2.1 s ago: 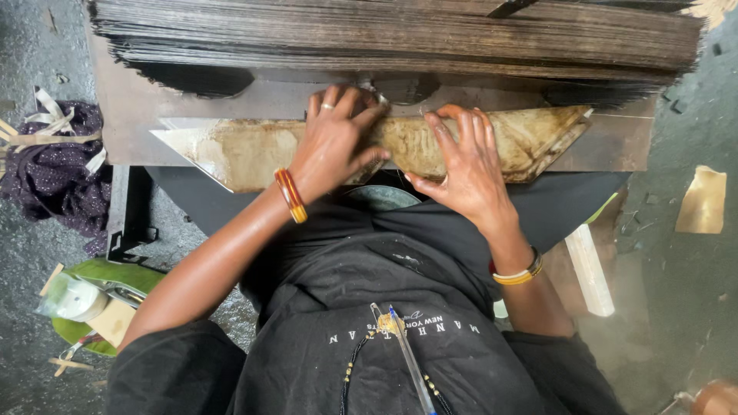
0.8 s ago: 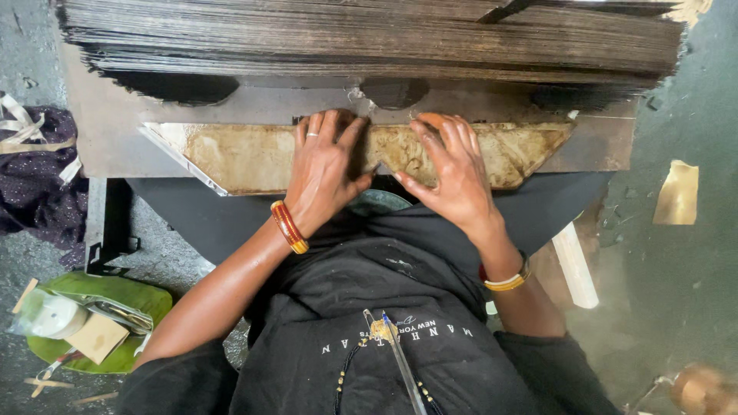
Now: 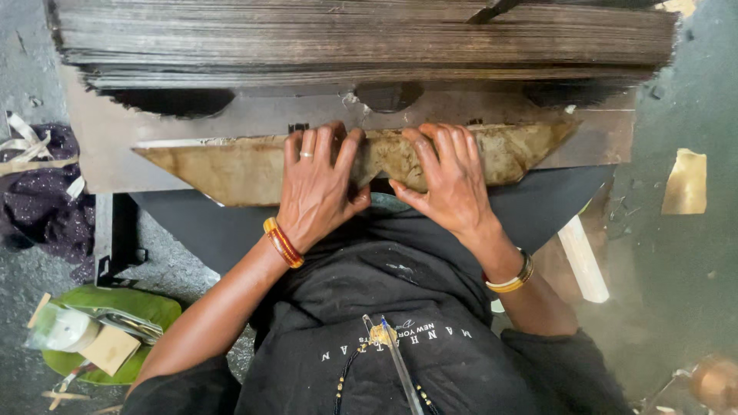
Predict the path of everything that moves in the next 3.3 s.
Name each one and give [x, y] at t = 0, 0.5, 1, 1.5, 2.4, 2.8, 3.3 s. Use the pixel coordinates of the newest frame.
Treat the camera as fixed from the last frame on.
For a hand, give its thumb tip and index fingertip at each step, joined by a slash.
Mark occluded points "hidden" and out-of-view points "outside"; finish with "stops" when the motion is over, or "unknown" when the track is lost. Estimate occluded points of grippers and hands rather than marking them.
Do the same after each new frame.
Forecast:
thin notched metal sheet with pointed ends: [375, 154] [394, 173] [388, 173] [333, 136] [344, 96] [349, 99] [342, 170]
left hand: [365, 193]/[356, 131] [365, 177]/[378, 162] [326, 190]/[343, 161] [93, 155]/[53, 146] [137, 73]/[100, 78] [102, 95]/[78, 94] [201, 178]/[198, 150]
right hand: [395, 184]/[410, 134] [420, 170]/[418, 151] [436, 179]/[437, 183] [435, 158]/[450, 160] [438, 137]/[450, 133] [435, 135]/[442, 133] [418, 167]/[432, 173]

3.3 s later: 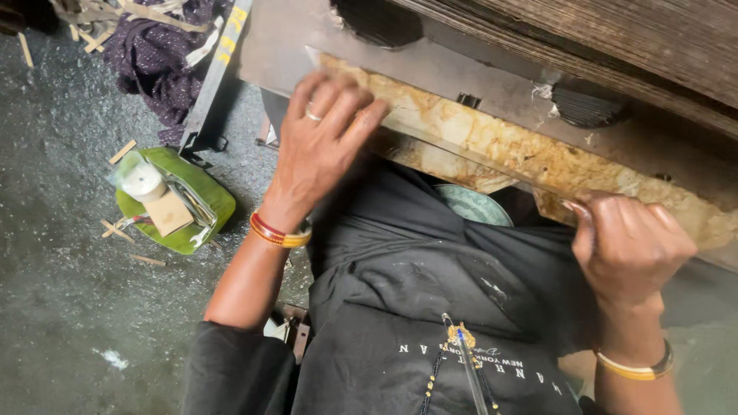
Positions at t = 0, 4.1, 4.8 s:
knife with a wrapped handle: hidden [388, 134] [409, 113]
right hand: [584, 201]/[597, 214] [391, 109]/[401, 97] [416, 79]/[418, 70]

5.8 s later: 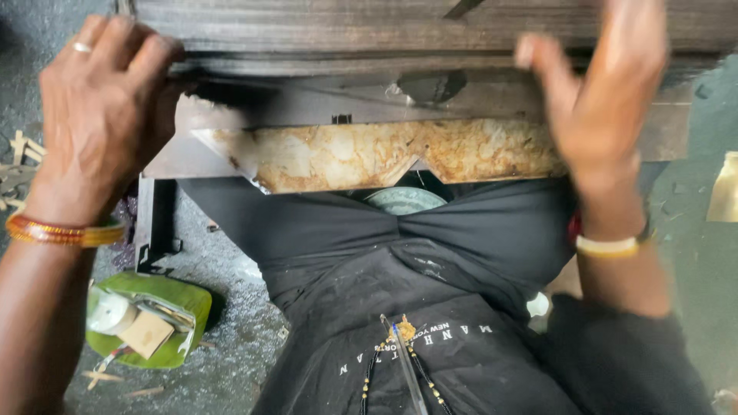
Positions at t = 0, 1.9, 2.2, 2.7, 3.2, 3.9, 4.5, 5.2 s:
knife with a wrapped handle: [464, 8] outside [508, 28] [561, 118] [547, 120] outside [584, 3] [584, 3]
left hand: [154, 92]/[153, 74] [408, 58]/[407, 43] [396, 63]/[403, 41] [406, 55]/[407, 43] [405, 45]/[406, 38] [389, 104]/[390, 91] [225, 109]/[215, 108] [224, 90]/[228, 106]

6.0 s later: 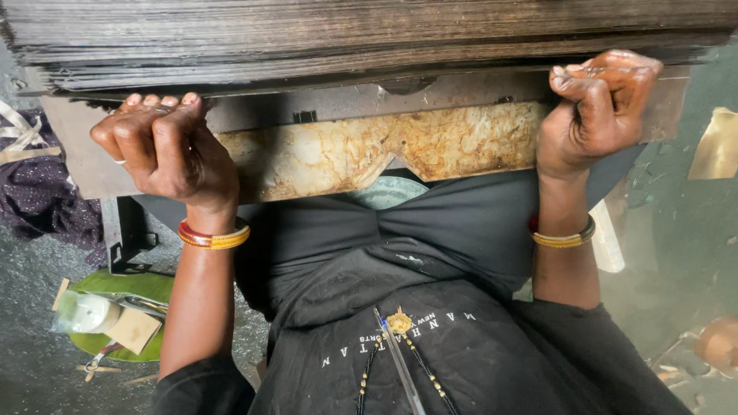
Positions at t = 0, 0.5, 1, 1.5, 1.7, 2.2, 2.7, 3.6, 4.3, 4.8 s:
thin notched metal sheet with pointed ends: [394, 136] [394, 136] [394, 136] [394, 136] [394, 136] [381, 131] [379, 126] [393, 172] [428, 83] [465, 84]
left hand: [193, 82]/[200, 106] [212, 104]/[212, 115] [205, 94]/[208, 107] [187, 99]/[198, 114] [197, 104]/[202, 123] [341, 158]/[316, 109] [360, 185]/[337, 113] [348, 194]/[355, 184] [460, 93]/[459, 93] [487, 98]/[489, 96]
right hand: [557, 61]/[566, 85] [562, 93]/[564, 86] [570, 90]/[576, 67] [588, 100]/[576, 81] [596, 103]/[584, 87] [418, 166]/[432, 104] [395, 174]/[403, 109] [561, 177]/[559, 171] [721, 127]/[724, 129] unknown

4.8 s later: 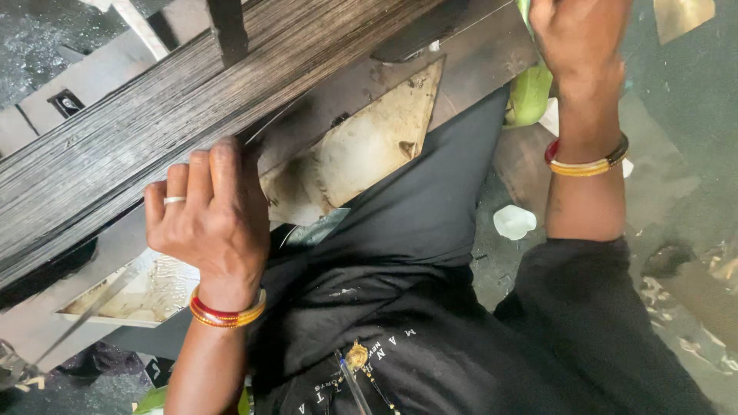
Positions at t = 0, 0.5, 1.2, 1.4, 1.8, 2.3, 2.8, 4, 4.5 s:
thin notched metal sheet with pointed ends: [277, 121] [274, 135] [254, 155] [250, 155] [248, 153] [254, 142] [264, 141] [179, 179] [225, 167]
left hand: [236, 152]/[231, 152] [235, 164]/[222, 169] [227, 193]/[209, 202] [230, 185]/[207, 195] [227, 184]/[209, 189] [224, 171]/[216, 171] [216, 168]/[214, 155] [168, 197]/[155, 201] [168, 205]/[163, 215]

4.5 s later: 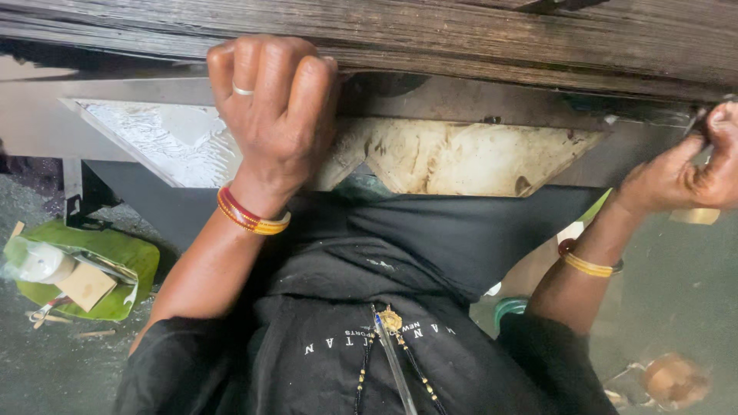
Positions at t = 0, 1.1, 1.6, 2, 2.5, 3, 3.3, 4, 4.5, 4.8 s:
knife with a wrapped handle: [562, 6] [512, 124] [519, 106] [496, 129] [734, 32] outside stops
right hand: [705, 123]/[712, 115] [502, 107]/[543, 117] [513, 90]/[540, 102] [518, 123]/[519, 129] [704, 58]/[712, 53] [613, 86]/[627, 82] [619, 95]/[615, 102] [617, 119]/[608, 119] [608, 101]/[604, 118] [599, 113]/[601, 121]

